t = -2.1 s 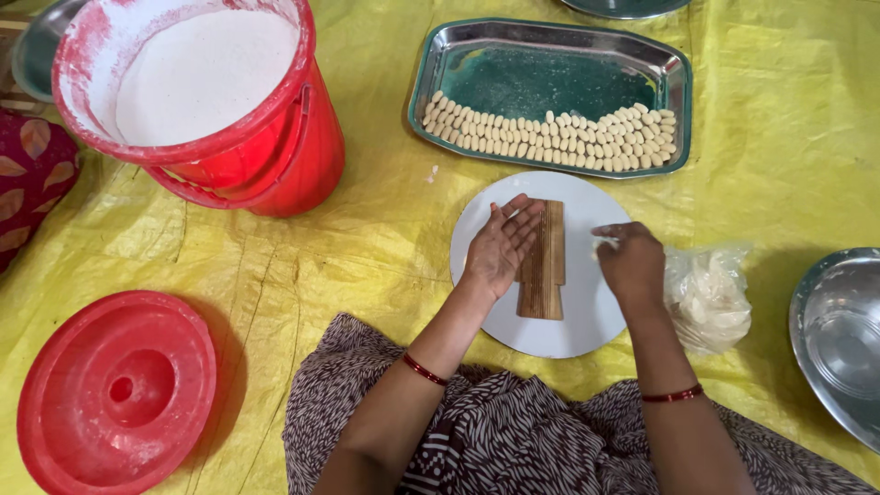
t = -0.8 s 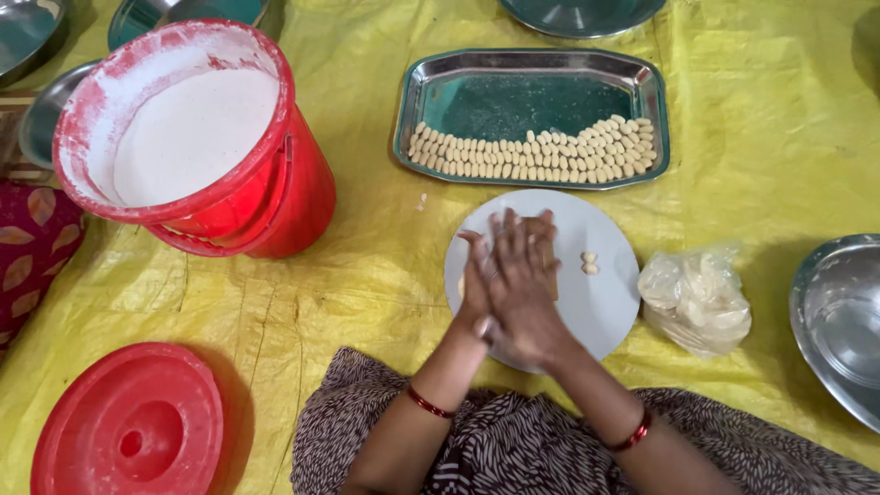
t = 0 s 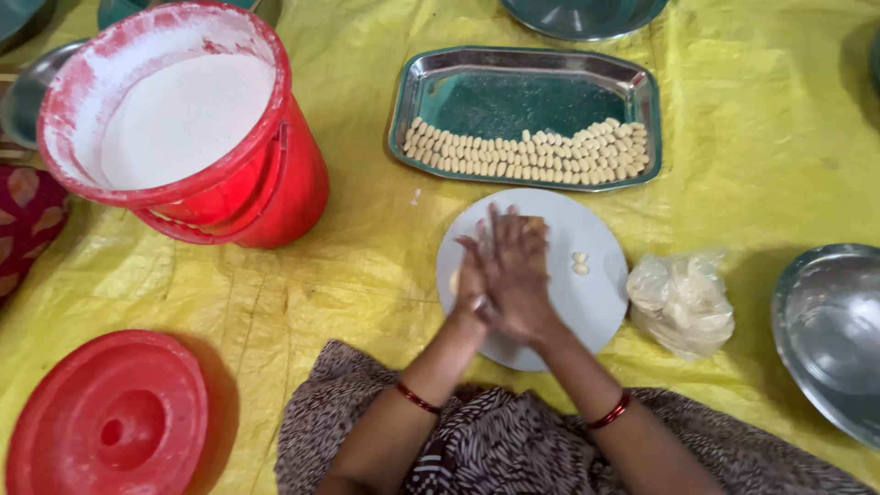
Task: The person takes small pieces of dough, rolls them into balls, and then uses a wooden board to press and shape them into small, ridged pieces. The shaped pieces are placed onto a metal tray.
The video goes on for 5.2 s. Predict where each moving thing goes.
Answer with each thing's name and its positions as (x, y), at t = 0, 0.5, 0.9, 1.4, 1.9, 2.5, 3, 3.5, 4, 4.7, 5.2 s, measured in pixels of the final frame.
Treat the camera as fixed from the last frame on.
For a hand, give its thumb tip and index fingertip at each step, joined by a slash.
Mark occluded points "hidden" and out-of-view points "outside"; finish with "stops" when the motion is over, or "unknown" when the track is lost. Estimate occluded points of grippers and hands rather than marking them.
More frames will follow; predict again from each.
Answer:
small dough piece: hidden hidden hidden hidden (484, 284) (523, 263) (519, 247) (523, 234) (519, 133) (517, 145) (516, 136)
left hand: (467, 236)/(515, 213) (474, 232)/(543, 216) (482, 234)/(559, 232) (471, 242)/(518, 243) (440, 218)/(498, 199) (526, 317)/(510, 245) (526, 309)/(516, 253) (532, 334)/(516, 260) (521, 322)/(515, 272) (521, 323)/(517, 273) (537, 324)/(525, 259)
right hand: (460, 287)/(465, 229) (465, 291)/(477, 224) (472, 297)/(479, 227) (491, 258)/(484, 220) (492, 288)/(495, 272) (530, 265)/(533, 258) (536, 241)/(542, 234) (539, 251)/(542, 239) (535, 142)/(534, 134) (532, 149)/(528, 148) (625, 249)/(610, 235)

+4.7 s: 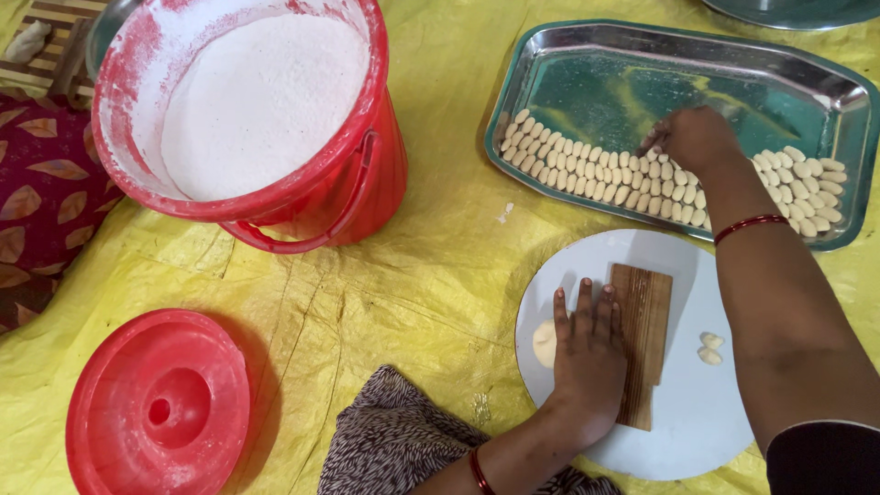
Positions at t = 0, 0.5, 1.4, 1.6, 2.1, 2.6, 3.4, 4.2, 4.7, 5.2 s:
small dough piece: (711, 340) (711, 340) (734, 321) hidden hidden hidden hidden (604, 354) (597, 353) (643, 301)
left hand: (604, 363)/(610, 303) (620, 363)/(621, 286) (607, 246)/(639, 244) (599, 260)/(656, 263) (603, 323)/(677, 273) (687, 366)/(706, 312) (580, 289)/(667, 274) (555, 249)/(626, 253) (544, 242)/(600, 219) (617, 330)/(617, 272)
right hand: (653, 147)/(648, 145) (753, 297)/(736, 275) (715, 290)/(710, 275) (609, 331)/(625, 275) (575, 341)/(611, 260) (559, 322)/(576, 265) (551, 347)/(588, 265) (612, 308)/(606, 273) (582, 319)/(583, 302) (631, 281)/(646, 271)

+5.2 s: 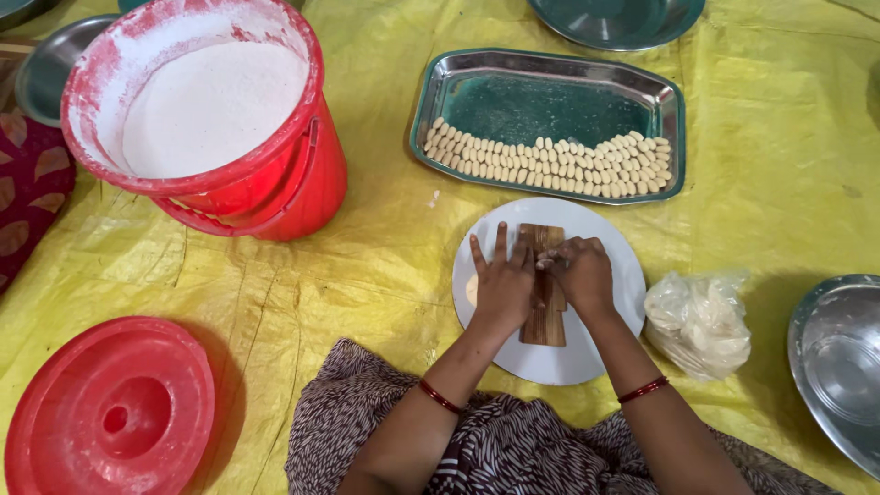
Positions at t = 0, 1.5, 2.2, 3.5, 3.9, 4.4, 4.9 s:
small dough piece: (543, 263) (547, 163) (555, 154) hidden hidden hidden hidden
left hand: (536, 302)/(528, 254) (532, 319)/(534, 280) (540, 324)/(541, 297) (500, 248)/(549, 242) (494, 258)/(523, 232) (465, 257)/(509, 233) (503, 248)/(548, 241)
right hand: (543, 263)/(554, 253) (552, 163)/(551, 153) (558, 144)/(544, 135) (504, 303)/(513, 233) (502, 297)/(509, 243) (481, 297)/(501, 236) (489, 299)/(508, 236)

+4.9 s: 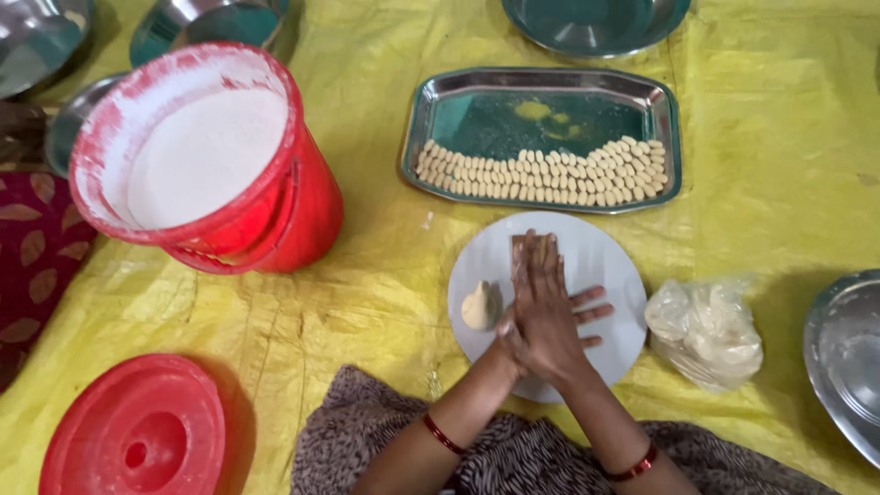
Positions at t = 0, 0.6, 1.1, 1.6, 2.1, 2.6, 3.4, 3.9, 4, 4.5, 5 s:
small dough piece: hidden hidden hidden (548, 266) (565, 273) (553, 276) (559, 255) (546, 168) (534, 159) (528, 168) hidden
left hand: (503, 263)/(550, 252) (498, 263)/(539, 280) (577, 297)/(579, 289) (539, 274)/(536, 246) (526, 320)/(531, 261) (533, 313)/(533, 279) (536, 325)/(534, 277) (548, 350)/(538, 304) (545, 360)/(536, 320) (546, 361)/(535, 327) (547, 362)/(540, 318)
right hand: (492, 316)/(506, 251) (541, 322)/(498, 254) (581, 301)/(578, 216) (553, 274)/(554, 260) (561, 274)/(567, 263) (550, 279)/(560, 269) (561, 243)/(567, 236) (546, 177)/(546, 166) (535, 160)/(534, 154) (541, 163)/(529, 164) (553, 152)/(535, 150)

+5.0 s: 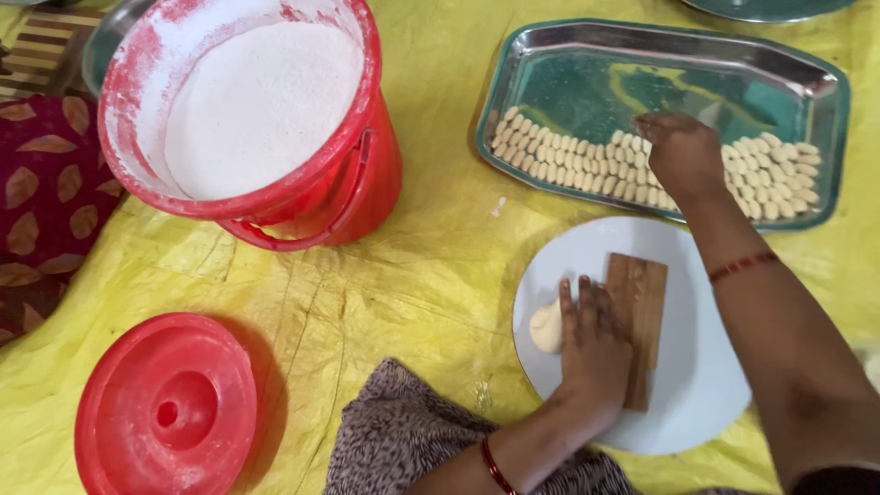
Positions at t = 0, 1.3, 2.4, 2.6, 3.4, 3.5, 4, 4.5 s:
large dough lump: (547, 327) (560, 311) (555, 313) (555, 314) (573, 308) (573, 311) (562, 310) (576, 306)
left hand: (602, 370)/(600, 320) (533, 279)/(527, 262) (589, 267)/(580, 282) (588, 257)/(582, 277) (578, 230)/(592, 257) (579, 232)/(594, 250) (567, 212)/(578, 219) (586, 243)/(575, 279)
right hand: (652, 130)/(630, 124) (581, 283)/(570, 266) (587, 276)/(585, 266) (590, 273)/(592, 269) (672, 270)/(685, 279) (671, 265)/(691, 269) (565, 280)/(561, 261) (593, 266)/(591, 261)

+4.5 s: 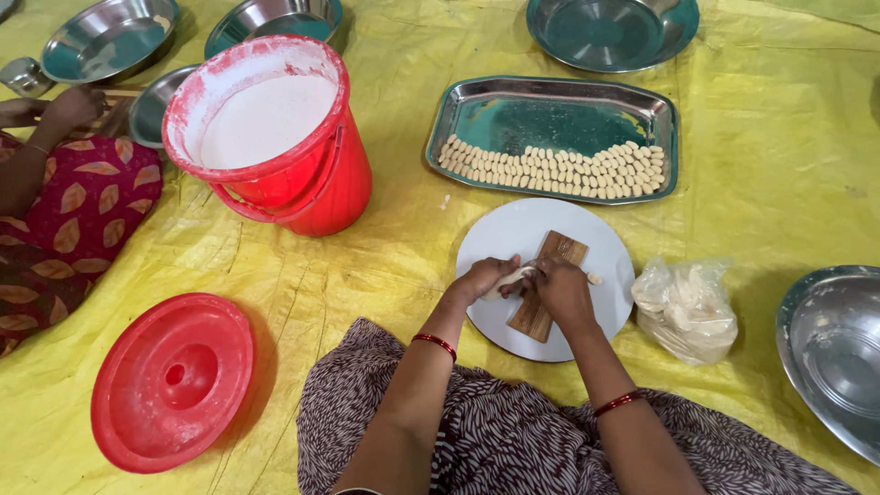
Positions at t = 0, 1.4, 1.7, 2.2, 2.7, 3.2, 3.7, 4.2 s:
small dough piece: hidden (614, 247) (600, 265) stops
left hand: (527, 254)/(523, 286) (531, 260)/(523, 280) (530, 261)/(522, 280) (532, 263)/(531, 260) (535, 261)/(527, 285) (533, 272)/(529, 287) (531, 262)/(523, 280) (529, 261)/(523, 279)
right hand: (535, 271)/(533, 269) (623, 244)/(622, 245) (600, 262)/(620, 261) (513, 280)/(507, 251) (525, 269)/(531, 262) (528, 282)/(533, 278) (619, 235)/(621, 245) (597, 248)/(599, 247)

